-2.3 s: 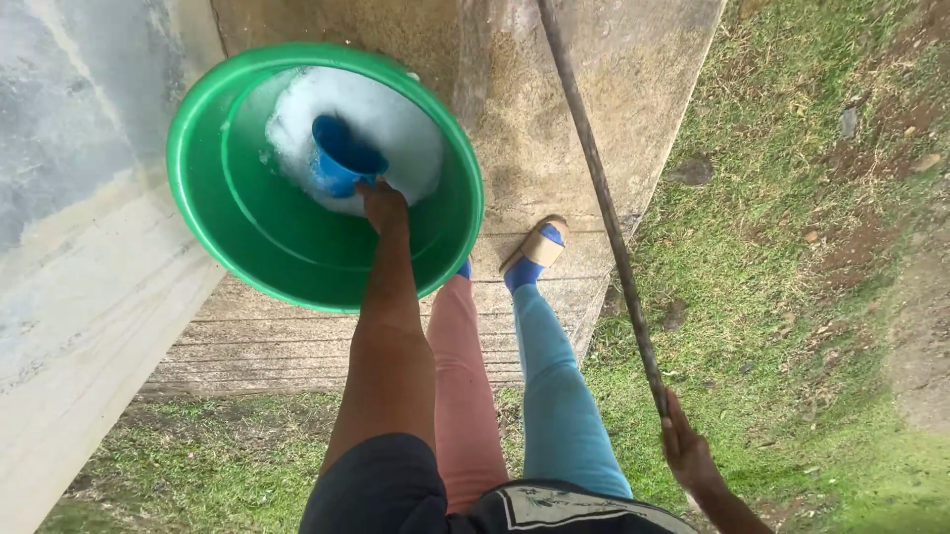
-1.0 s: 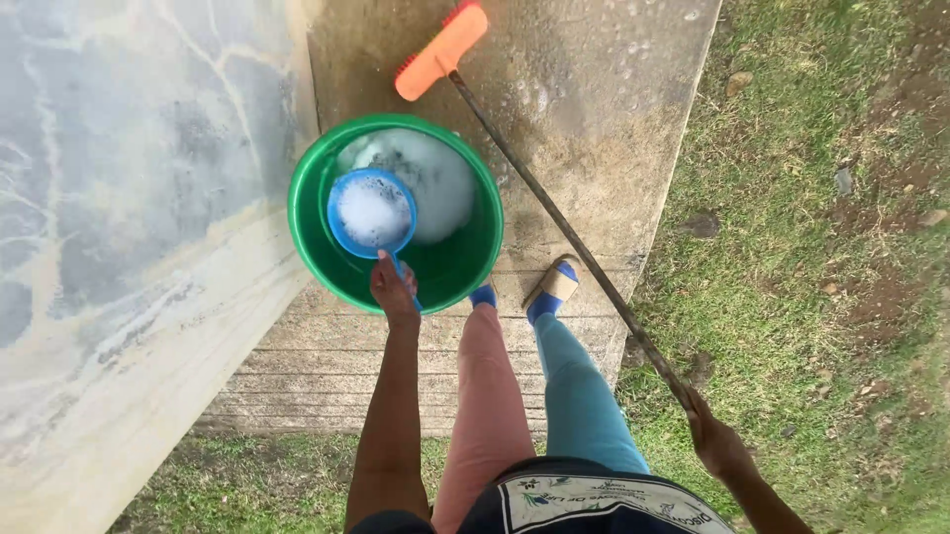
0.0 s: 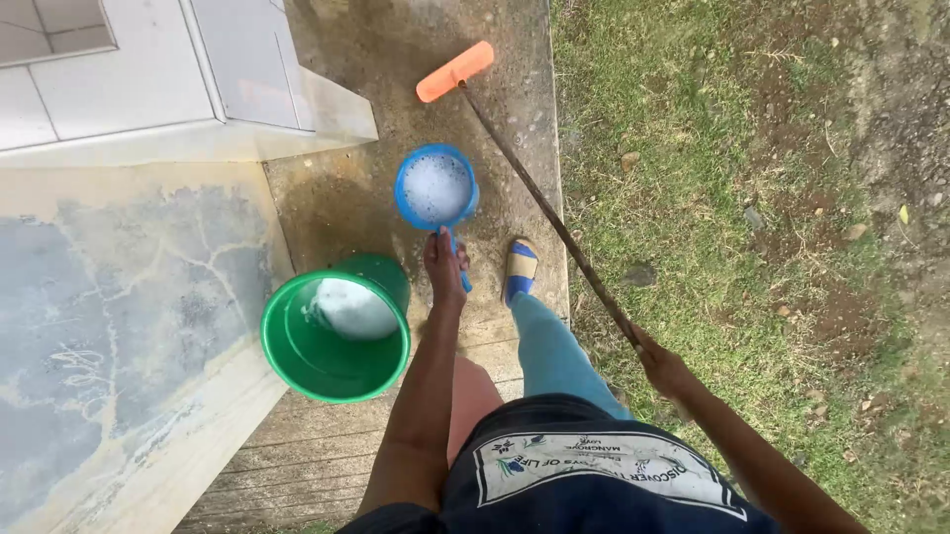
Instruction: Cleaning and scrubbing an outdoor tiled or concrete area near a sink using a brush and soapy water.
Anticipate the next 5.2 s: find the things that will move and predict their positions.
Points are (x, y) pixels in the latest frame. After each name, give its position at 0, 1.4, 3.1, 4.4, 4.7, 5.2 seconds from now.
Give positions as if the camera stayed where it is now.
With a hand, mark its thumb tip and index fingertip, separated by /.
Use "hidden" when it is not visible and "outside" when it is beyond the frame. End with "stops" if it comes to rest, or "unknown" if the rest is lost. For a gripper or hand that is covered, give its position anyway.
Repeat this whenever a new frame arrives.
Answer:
blue plastic water dipper: (436, 190) outside (356, 70) (365, 6) (363, 1) outside
orange scrub broom with wooden handle: (542, 200) outside outside outside outside (568, 18)
left hand: (442, 229)/(446, 238) (365, 19)/(379, 20) (392, 50)/(388, 56) (406, 21)/(402, 29) (408, 21)/(402, 23) (415, 25)/(410, 28)
right hand: (628, 335)/(622, 310) (617, 19)/(607, 6) outside (630, 12)/outside outside (682, 163)/(683, 150)

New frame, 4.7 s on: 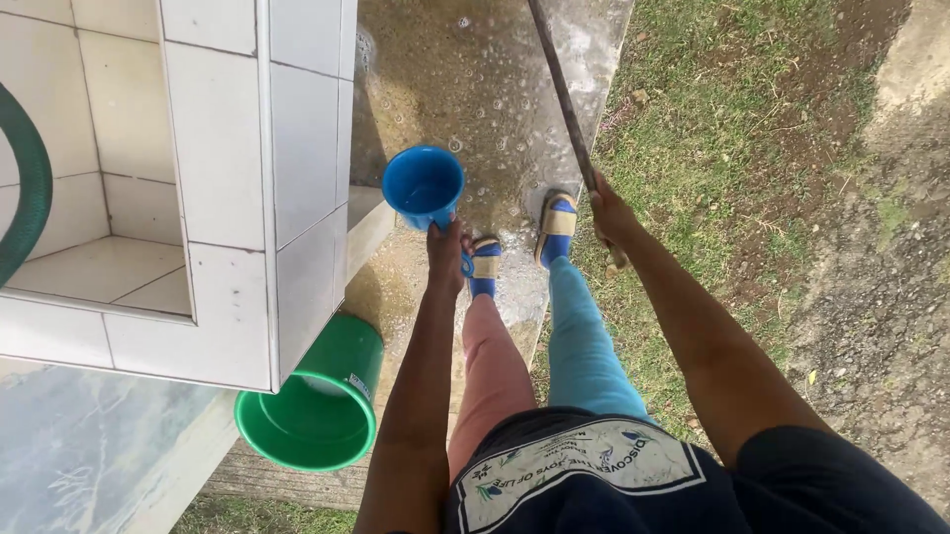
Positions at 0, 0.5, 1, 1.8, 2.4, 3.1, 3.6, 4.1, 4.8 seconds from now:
blue plastic water dipper: (423, 188) (438, 187) (462, 194) (375, 336) (314, 408) (319, 401) (330, 334) (334, 371) (385, 396)
orange scrub broom with wooden handle: (555, 71) (602, 233) (595, 241) (594, 272) (548, 369) (477, 368) (432, 379) (428, 385) (425, 326)
left hand: (460, 221)/(453, 217) (464, 227)/(459, 223) (476, 239)/(471, 236) (389, 361)/(393, 359) (317, 421)/(331, 419) (328, 415)/(331, 417) (357, 359)/(348, 355) (333, 393)/(347, 398) (375, 432)/(382, 435)
right hand: (593, 198)/(599, 175) (649, 419)/(654, 396) (603, 406)/(610, 383) (600, 401)/(603, 379) (563, 515)/(572, 492) (483, 497)/(495, 475) (426, 432)/(440, 412) (427, 467)/(441, 444) (433, 421)/(438, 395)

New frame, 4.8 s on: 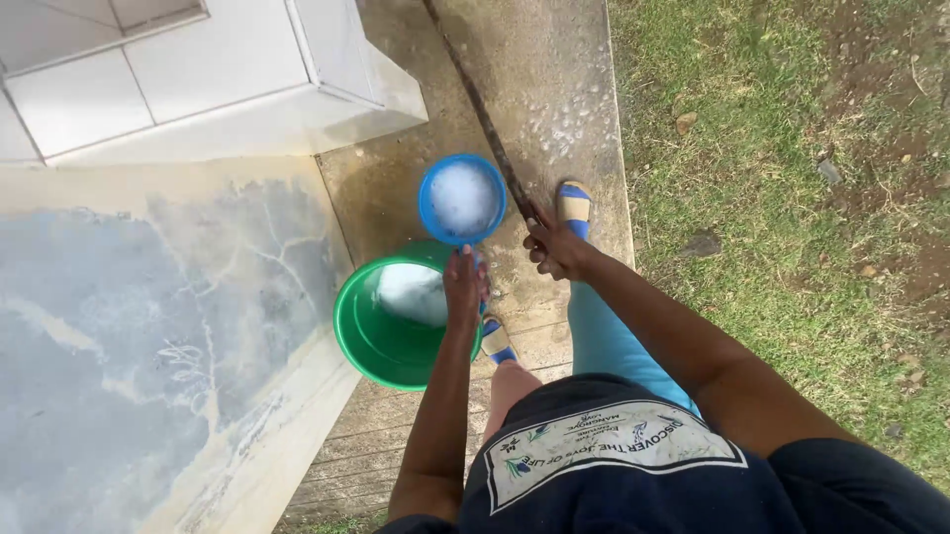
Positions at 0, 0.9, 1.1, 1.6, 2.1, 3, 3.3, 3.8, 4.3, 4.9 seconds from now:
blue plastic water dipper: (462, 200) outside outside outside outside outside outside outside outside outside
orange scrub broom with wooden handle: (475, 101) outside outside outside outside outside outside outside outside outside
left hand: (465, 245)/(475, 255) outside outside outside outside outside outside outside outside outside
right hand: (527, 220)/(523, 200) outside outside outside outside outside outside outside outside outside

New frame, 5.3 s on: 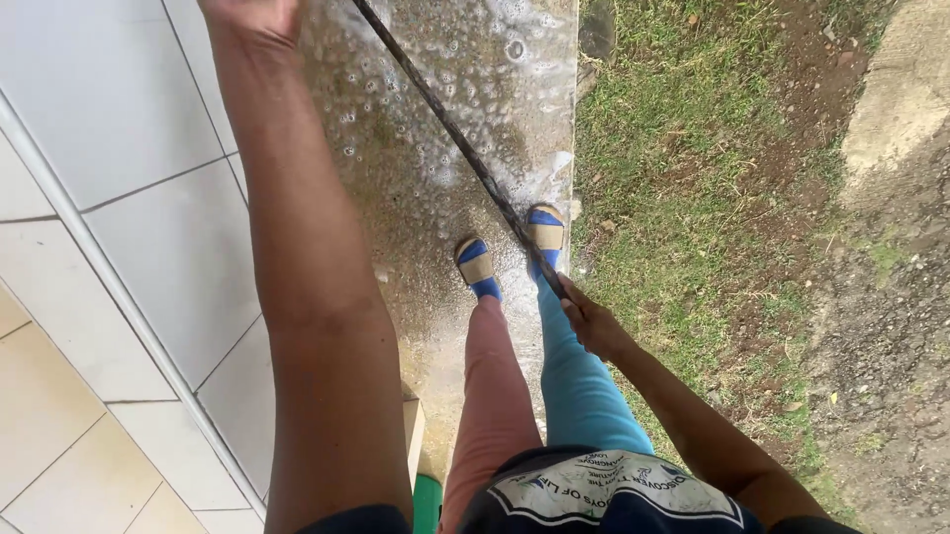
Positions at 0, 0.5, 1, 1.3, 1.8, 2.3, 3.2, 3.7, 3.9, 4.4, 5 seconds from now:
blue plastic water dipper: (450, 116) (473, 100) (527, 86) outside outside outside outside outside outside outside outside
orange scrub broom with wooden handle: (448, 126) (505, 154) (456, 83) outside outside outside outside outside outside outside outside
right hand: (564, 306)/(563, 277) (593, 285)/(592, 257) (622, 243)/(599, 220) (491, 46)/(473, 38) outside outside outside outside outside outside outside

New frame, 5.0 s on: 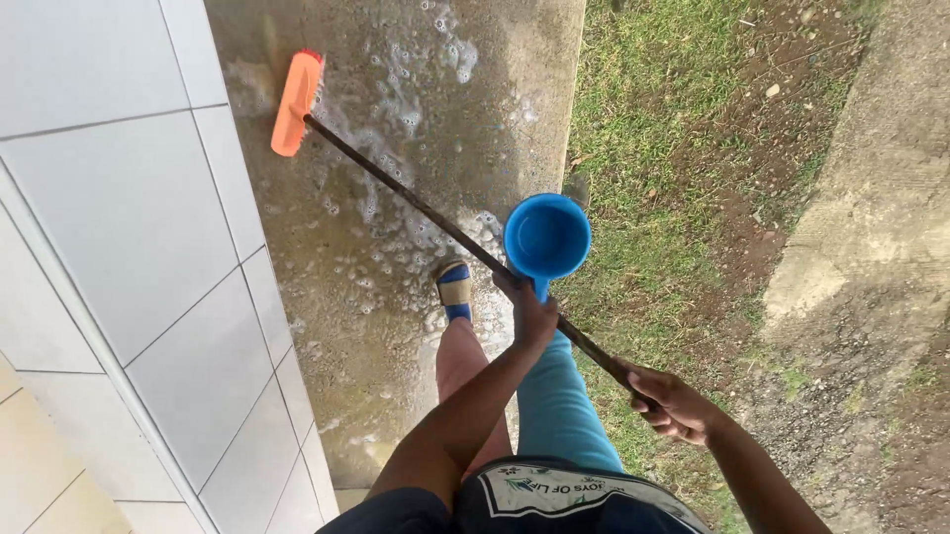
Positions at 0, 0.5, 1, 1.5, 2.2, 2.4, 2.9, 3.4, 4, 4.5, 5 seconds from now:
blue plastic water dipper: (546, 239) (542, 229) (526, 214) (552, 167) (586, 242) (537, 188) (600, 285) (543, 304) (533, 304) (564, 272) (609, 314)
orange scrub broom with wooden handle: (463, 239) (446, 231) (442, 226) (481, 175) (503, 205) (461, 179) (511, 245) (464, 275) (462, 280) (520, 287) (571, 319)
left hand: (542, 283)/(516, 253) (547, 280)/(519, 256) (538, 276)/(515, 252) (543, 231)/(529, 197) (564, 289)/(552, 249) (533, 248)/(514, 215) (565, 323)/(556, 288) (528, 352)/(518, 316) (522, 364)/(513, 332) (543, 324)/(548, 297) (582, 359)/(586, 333)
right hand: (624, 361)/(606, 346) (636, 360)/(616, 343) (622, 373)/(608, 347) (599, 347)/(586, 320) (606, 423)/(598, 391) (582, 374)/(575, 347) (597, 465)/(587, 434) (559, 495)/(553, 461) (558, 487)/(550, 457) (562, 460)/(554, 430) (598, 494)/(591, 463)

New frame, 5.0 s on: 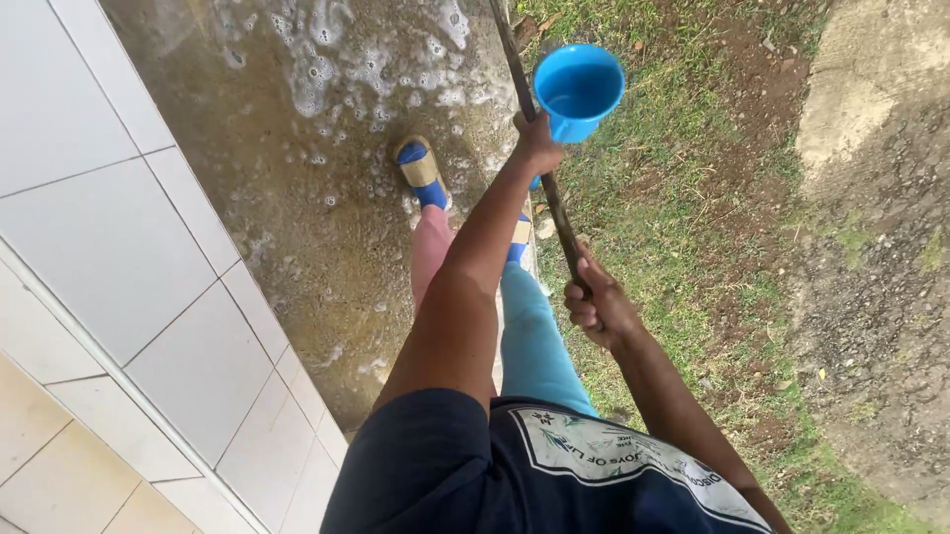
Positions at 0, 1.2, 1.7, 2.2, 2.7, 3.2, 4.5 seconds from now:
blue plastic water dipper: (577, 93) (447, 135) (463, 186) (513, 237) (565, 279) (512, 250) (581, 335)
orange scrub broom with wooden handle: (521, 86) (407, 164) (391, 208) (449, 269) (487, 290) (458, 265) (529, 323)
left hand: (559, 163)/(559, 133) (468, 186)/(457, 166) (486, 243)/(469, 221) (545, 285)/(518, 270) (566, 329)/(547, 306) (515, 304)/(506, 280) (566, 374)/(560, 344)
right hand: (590, 276)/(582, 256) (522, 282)/(516, 262) (553, 325)/(547, 302) (607, 378)/(600, 357) (641, 459)/(628, 428) (563, 429)/(556, 402) (603, 500)/(595, 471)

